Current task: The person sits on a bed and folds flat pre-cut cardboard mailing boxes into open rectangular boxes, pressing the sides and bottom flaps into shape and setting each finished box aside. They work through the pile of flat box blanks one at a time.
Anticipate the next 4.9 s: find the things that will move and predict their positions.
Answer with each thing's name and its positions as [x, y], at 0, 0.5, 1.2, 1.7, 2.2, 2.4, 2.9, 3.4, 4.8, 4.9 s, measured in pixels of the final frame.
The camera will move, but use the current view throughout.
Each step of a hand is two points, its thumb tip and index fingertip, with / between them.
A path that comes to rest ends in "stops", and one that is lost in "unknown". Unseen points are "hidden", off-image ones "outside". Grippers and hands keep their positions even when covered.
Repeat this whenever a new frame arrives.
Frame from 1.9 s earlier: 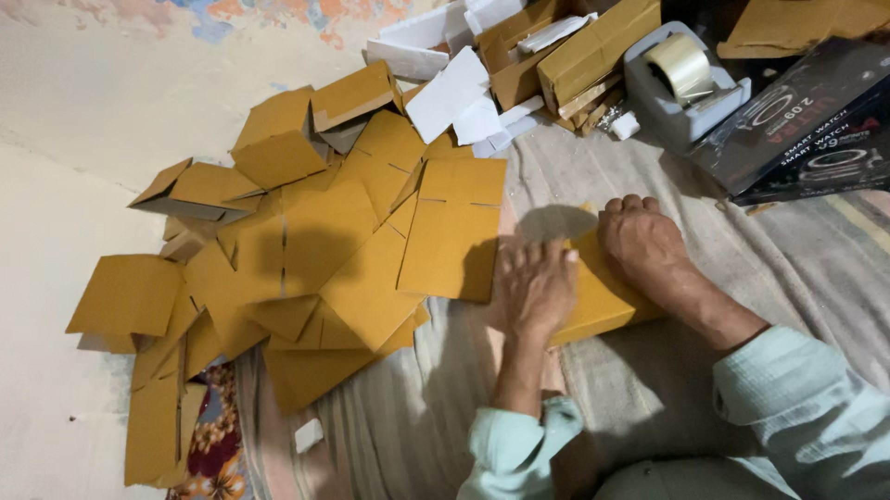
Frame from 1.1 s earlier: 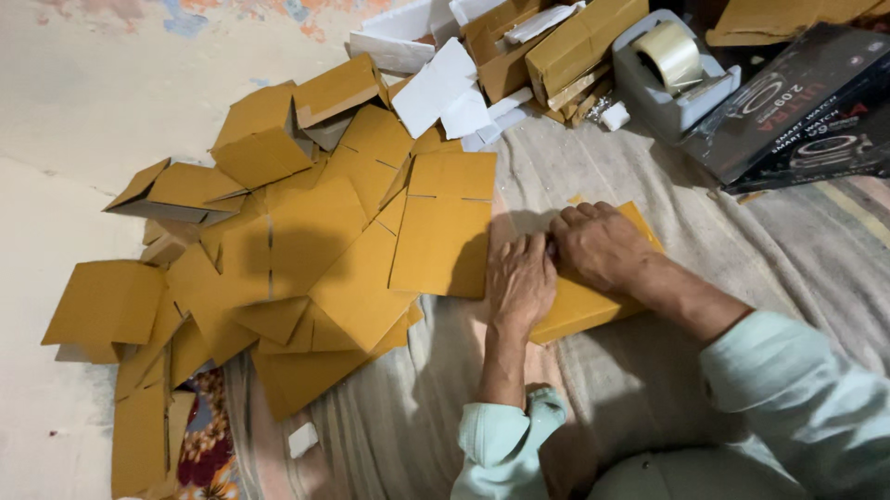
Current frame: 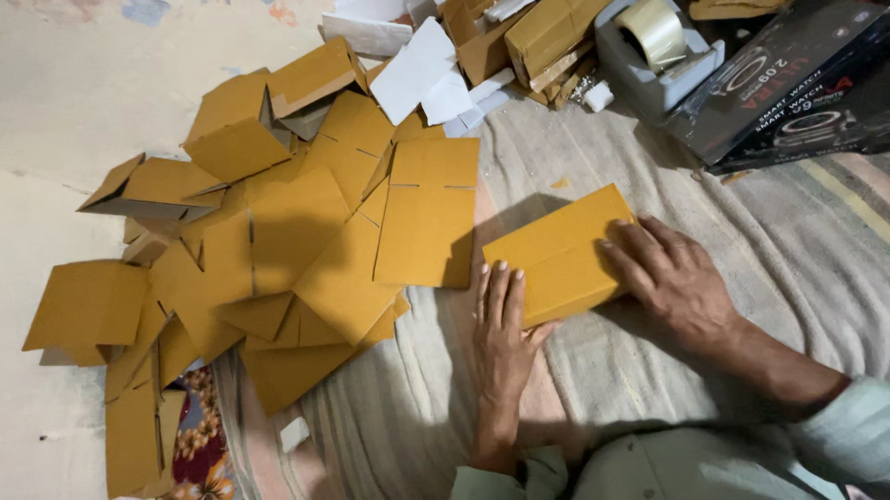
mustard-brown cardboard mailing box: [562, 257] [567, 259] [570, 257] [572, 258] [575, 259] [576, 257] [571, 260] [573, 259] [579, 263] [584, 260]
left hand: [557, 324]/[518, 271] [502, 291]/[489, 252] [549, 253]/[532, 222] [537, 253]/[525, 236] [524, 230]/[519, 234] [521, 232]/[518, 233] [520, 230]/[517, 234] [573, 198]/[571, 203] [509, 224]/[509, 239] [511, 222]/[512, 238]
right hand: [602, 305]/[605, 241] [619, 247]/[614, 195] [586, 246]/[578, 200] [587, 212]/[593, 173] [573, 223]/[584, 213] [529, 233]/[538, 232] [548, 228]/[557, 232] [567, 201]/[577, 202] [546, 205]/[557, 214] [567, 193]/[579, 202]

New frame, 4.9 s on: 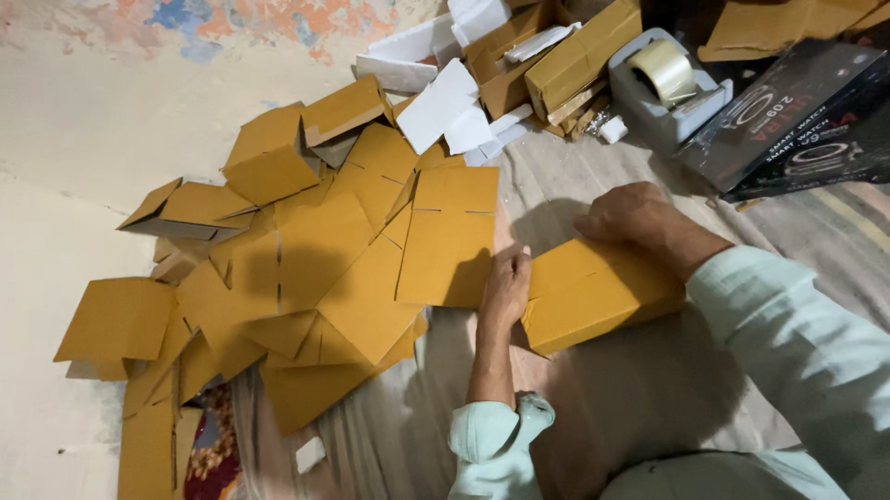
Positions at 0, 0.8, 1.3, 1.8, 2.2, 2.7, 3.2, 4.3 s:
mustard-brown cardboard mailing box: [599, 286] [587, 283] [583, 275] [578, 275] [579, 264] [587, 271] [593, 280] [594, 289]
left hand: [527, 247]/[527, 264] [593, 310]/[549, 254] [586, 342]/[546, 301] [576, 337]/[531, 297] [558, 271]/[541, 248] [571, 271]/[528, 224] [544, 260]/[533, 242] [559, 249]/[549, 255]
right hand: [581, 220]/[593, 229] [581, 285]/[572, 236] [595, 339]/[596, 279] [600, 339]/[605, 274] [563, 268]/[561, 233] [584, 290]/[582, 260] [551, 259]/[555, 244] [560, 219]/[596, 236]

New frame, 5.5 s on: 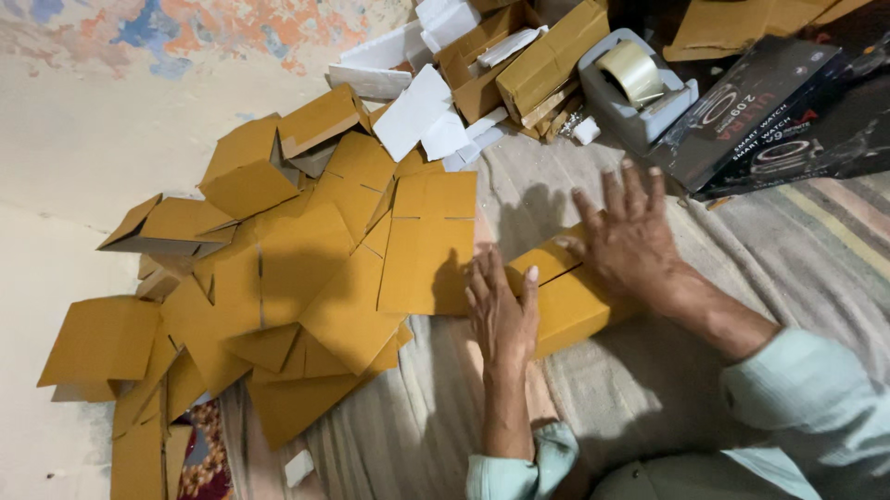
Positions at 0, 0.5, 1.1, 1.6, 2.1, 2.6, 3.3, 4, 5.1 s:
mustard-brown cardboard mailing box: [570, 285] [575, 284] [572, 283] [565, 279] [571, 290] [576, 283] [587, 291] [584, 295] [570, 266]
left hand: [529, 269]/[491, 247] [530, 271]/[518, 257] [562, 286]/[530, 245] [540, 327]/[508, 267] [485, 258]/[507, 255] [475, 285]/[487, 250] [514, 281]/[510, 252] [532, 314]/[508, 291] [503, 296]/[486, 263]
right hand: [555, 238]/[565, 185] [532, 268]/[541, 230] [589, 348]/[557, 246] [617, 304]/[583, 236] [618, 324]/[600, 202] [590, 229]/[605, 194] [637, 204]/[608, 223] [649, 226]/[604, 231] [530, 257]/[541, 209]

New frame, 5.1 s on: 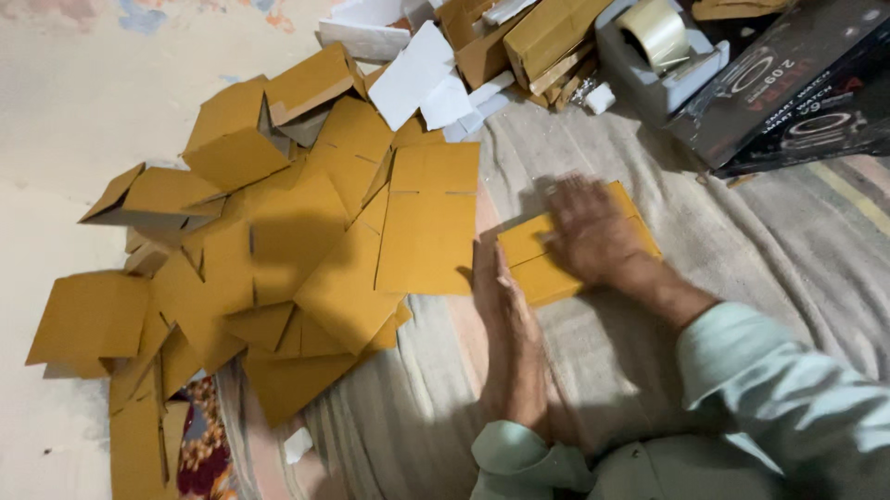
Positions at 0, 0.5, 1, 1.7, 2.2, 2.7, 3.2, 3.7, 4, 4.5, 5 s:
left hand: [504, 276]/[488, 241] [501, 283]/[486, 240] [556, 245]/[539, 225] [560, 214]/[554, 224] [521, 227]/[518, 234] [593, 202]/[581, 206] [537, 219]/[532, 213] [533, 219]/[531, 223] [526, 217]/[520, 209] [524, 218]/[522, 217] [542, 227]/[538, 207]
right hand: [534, 235]/[547, 184] [494, 253]/[504, 237] [579, 208]/[580, 195] [592, 209]/[598, 194] [597, 202]/[600, 188] [597, 208]/[604, 200] [540, 236]/[540, 221] [595, 221]/[591, 208] [538, 238]/[544, 227] [532, 241]/[542, 237] [581, 261]/[584, 209]

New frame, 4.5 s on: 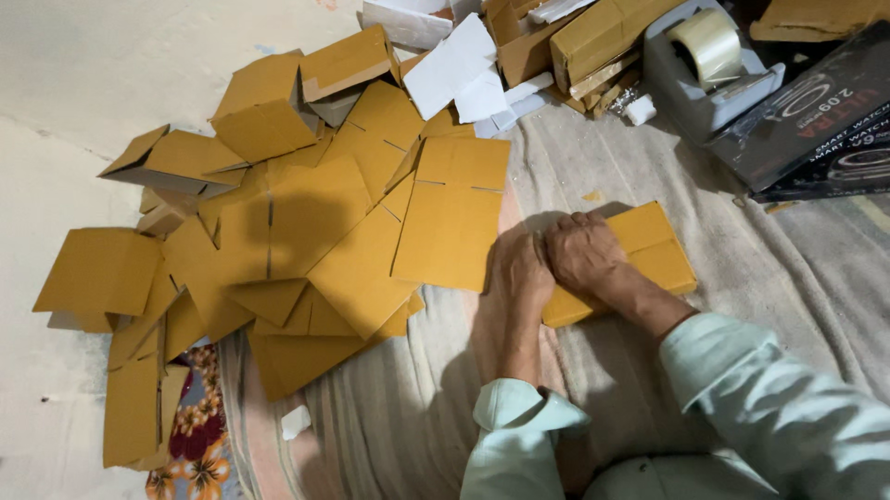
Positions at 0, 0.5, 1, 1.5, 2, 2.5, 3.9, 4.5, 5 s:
left hand: [545, 223]/[542, 222] [563, 234]/[560, 214] [593, 321]/[553, 251] [596, 315]/[568, 248] [602, 315]/[578, 243] [595, 271]/[566, 236] [558, 219]/[552, 229] [564, 226]/[559, 234] [555, 227]/[549, 226]
right hand: [550, 247]/[560, 244] [598, 273]/[606, 221] [622, 314]/[617, 211] [611, 312]/[595, 220] [606, 310]/[587, 223] [608, 300]/[612, 228] [589, 218]/[608, 219] [575, 220]/[584, 223] [605, 220]/[617, 217]

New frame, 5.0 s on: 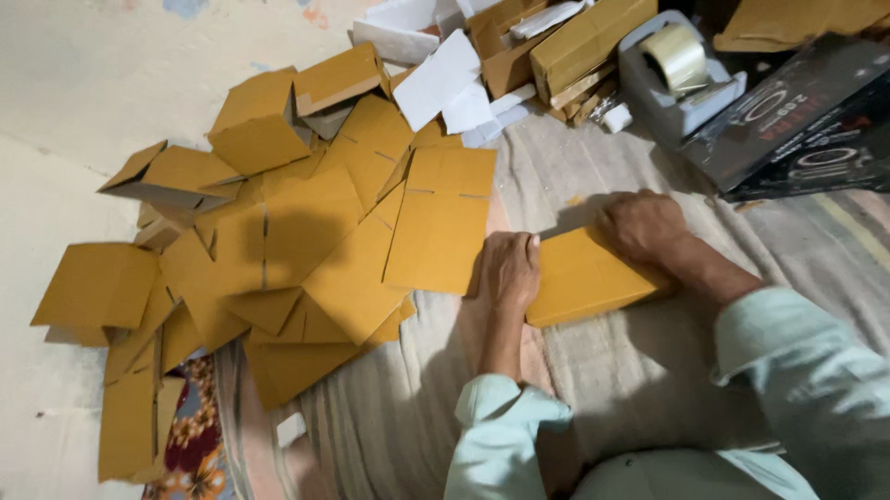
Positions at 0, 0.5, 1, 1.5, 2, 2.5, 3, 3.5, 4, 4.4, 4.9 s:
mustard-brown cardboard mailing box: [592, 269] [587, 264] [583, 261] [538, 259] hidden hidden hidden hidden hidden hidden hidden
mustard-brown cardboard mailing box: [441, 221] [441, 221] [441, 221] [441, 221] [442, 217] [591, 260] [569, 271] [578, 270] [585, 268] [578, 272] [580, 276]
left hand: [542, 232]/[537, 231] [586, 321]/[555, 260] [537, 281]/[527, 256] [472, 279]/[495, 257] [438, 257]/[438, 257] [500, 306]/[504, 294] [454, 299]/[471, 263] [470, 269]/[493, 235] [551, 318]/[531, 263] [617, 323]/[592, 312] [535, 316]/[528, 301]
right hand: [590, 223]/[601, 220] [598, 317]/[575, 247] [607, 246]/[644, 197] [581, 252]/[603, 214] [497, 439]/[456, 395] [698, 216]/[707, 177] [665, 235]/[648, 205] [673, 231]/[650, 196] [673, 219]/[654, 190] [604, 253]/[616, 220] [623, 216]/[612, 225]

